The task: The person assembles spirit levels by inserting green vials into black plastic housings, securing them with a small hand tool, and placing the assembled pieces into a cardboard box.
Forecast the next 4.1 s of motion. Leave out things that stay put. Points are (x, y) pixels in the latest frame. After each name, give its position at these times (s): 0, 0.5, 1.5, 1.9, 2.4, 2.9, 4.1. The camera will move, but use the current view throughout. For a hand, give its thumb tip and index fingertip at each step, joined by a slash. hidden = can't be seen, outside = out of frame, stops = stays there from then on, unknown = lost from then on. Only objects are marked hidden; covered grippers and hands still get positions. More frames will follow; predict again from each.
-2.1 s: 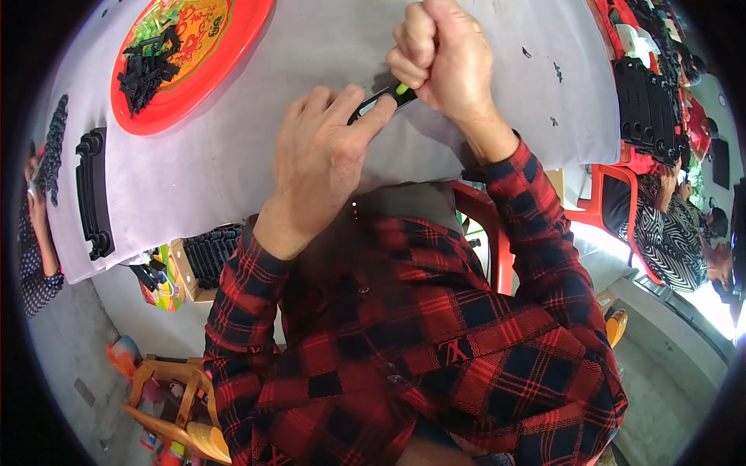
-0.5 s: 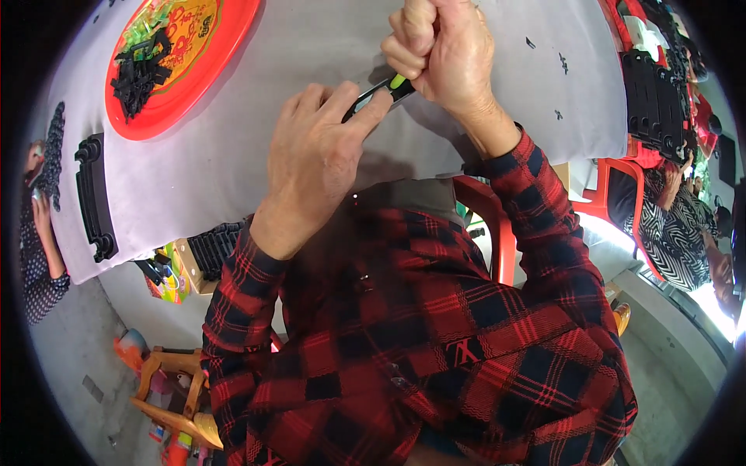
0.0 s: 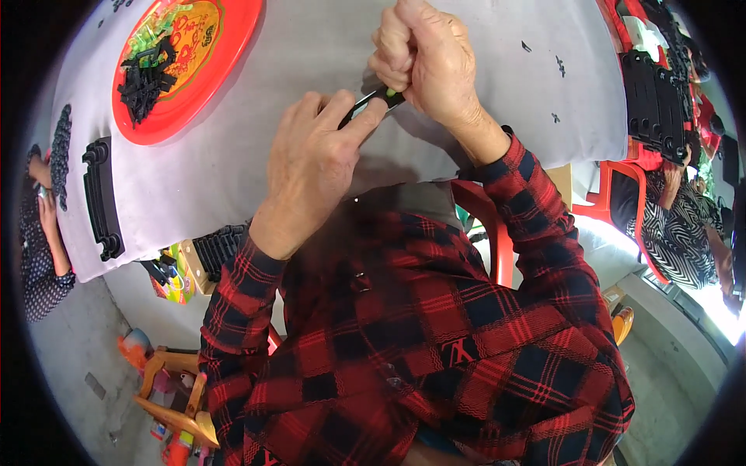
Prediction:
small yellow-green screwdriver: (393, 90) (395, 89) (392, 91) (398, 98) (443, 58) (478, 31) (478, 31)
left hand: (346, 136)/(378, 105) (349, 134)/(381, 103) (353, 133)/(380, 105) (357, 128)/(381, 101) (351, 138)/(356, 101) (339, 143)/(327, 109) (341, 144)/(328, 115)
right hand: outside/(409, 59) outside/(420, 52) outside/(415, 48) outside/(398, 58) outside (376, 115)/(398, 71) (368, 145)/(356, 105)

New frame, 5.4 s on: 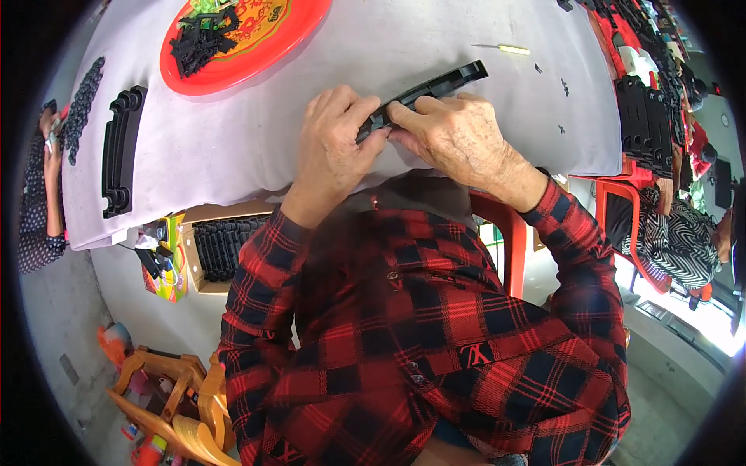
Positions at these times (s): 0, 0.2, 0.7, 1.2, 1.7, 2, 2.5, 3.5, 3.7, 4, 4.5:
left hand: (381, 132)/(376, 106) (381, 132)/(376, 106) (381, 132)/(376, 108) (379, 132)/(374, 106) (381, 133)/(374, 104) (381, 131)/(374, 106) (384, 130)/(375, 103) (385, 100)/(380, 88) (385, 100)/(380, 89) (385, 101)/(380, 89) (385, 100)/(385, 94)
right hand: (396, 136)/(411, 118) (396, 136)/(411, 118) (397, 138)/(396, 113) (398, 135)/(398, 112) (407, 135)/(409, 111) (410, 129)/(412, 106) (426, 124)/(408, 102) (410, 88)/(418, 85) (411, 91)/(417, 87) stops

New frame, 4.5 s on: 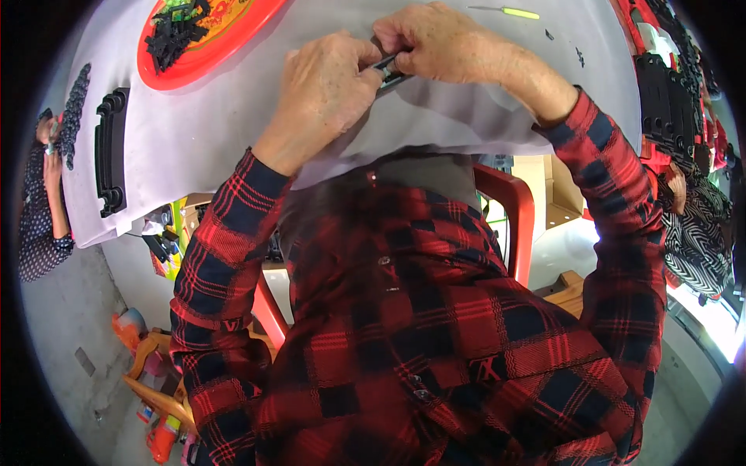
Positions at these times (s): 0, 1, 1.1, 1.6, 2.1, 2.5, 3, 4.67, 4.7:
black plastic level housing: (389, 72) (231, 84) (161, 124) (137, 131) (145, 132) (145, 132) (145, 132) hidden hidden
left hand: (370, 71)/(373, 64) (222, 136)/(200, 118) (169, 159)/(149, 151) (148, 152)/(127, 147) (92, 200)/(96, 206) (88, 191)/(96, 196) (88, 186)/(96, 192) (123, 126)/(110, 118) (119, 128)/(115, 119)
right hand: (399, 66)/(407, 57) (504, 29)/(509, 38) (489, 35)/(493, 44) (464, 53)/(471, 61) (463, 52)/(470, 60) (460, 56)/(467, 61) (460, 55)/(468, 60) (467, 50)/(471, 55) (470, 50)/(473, 55)

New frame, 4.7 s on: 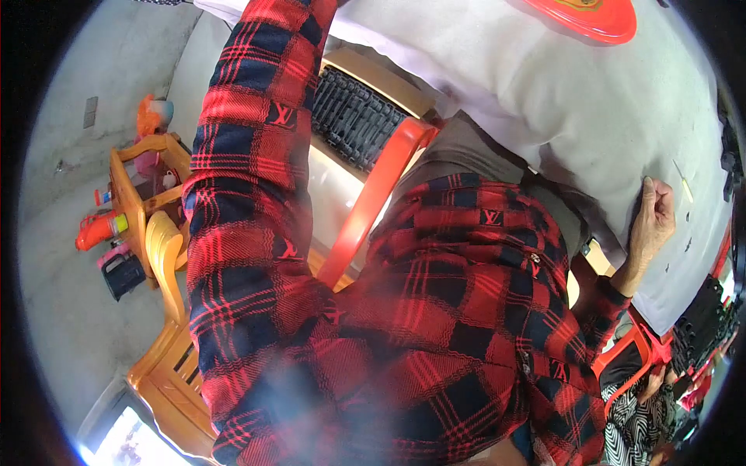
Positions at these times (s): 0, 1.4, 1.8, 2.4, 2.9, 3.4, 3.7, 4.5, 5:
stack of black level housings: hidden (315, 98) (330, 97) (336, 99) (334, 100) (334, 100) (334, 100) hidden hidden
left hand: outside (326, 110)/(304, 91) (340, 109)/(322, 90) (350, 110)/(333, 92) (348, 111)/(334, 93) (346, 111)/(335, 96) (361, 129)/(354, 114) outside outside
right hand: (649, 182)/(647, 186) (658, 194)/(658, 196) (664, 202)/(664, 205) (667, 208)/(667, 211) (665, 209)/(665, 211) (663, 202)/(664, 205) (658, 197)/(658, 199) (629, 170)/(635, 179) (632, 167)/(635, 177)

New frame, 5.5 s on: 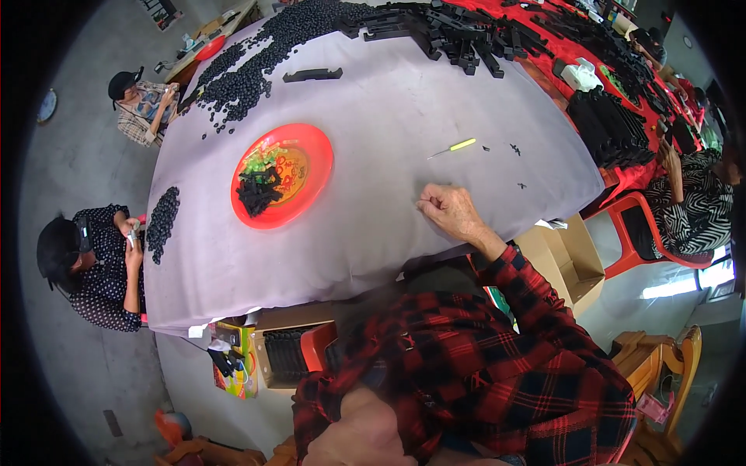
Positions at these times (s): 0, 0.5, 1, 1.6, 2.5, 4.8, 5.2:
left hand: outside (440, 442)/(425, 419) (464, 329)/(434, 331) (392, 361)/(341, 319) (313, 383)/(234, 305) (275, 206)/(219, 163) (290, 223)/(244, 181)
right hand: (420, 203)/(430, 203) (422, 202)/(434, 202) (421, 203)/(433, 202) (432, 211)/(437, 211) (662, 435)/(669, 367) unknown

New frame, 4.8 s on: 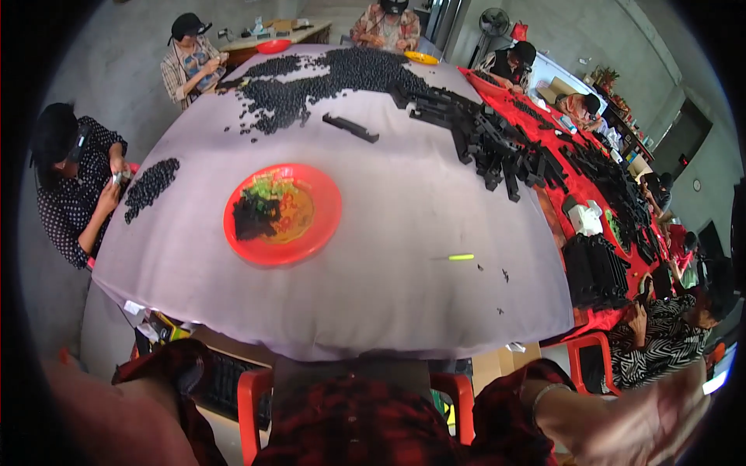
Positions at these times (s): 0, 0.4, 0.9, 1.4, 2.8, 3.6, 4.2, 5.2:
pair of black level housings: hidden hidden hidden hidden (415, 203) (382, 216) (375, 226) (374, 229)
black plastic level housing: hidden hidden hidden hidden hidden (437, 171) (393, 162) (393, 162)
black plastic level housing: hidden hidden hidden hidden (437, 162) (437, 162) (409, 166) (402, 186)
bunch of black level housings: hidden hidden hidden hidden (409, 136) (409, 136) (409, 136) (386, 170)
left hand: (297, 290)/(257, 220) (301, 308)/(271, 246) (373, 227)/(374, 210) (387, 221)/(387, 215) (378, 201)/(373, 187) (389, 208)/(390, 199) (390, 209)/(393, 202) (389, 213)/(392, 205)

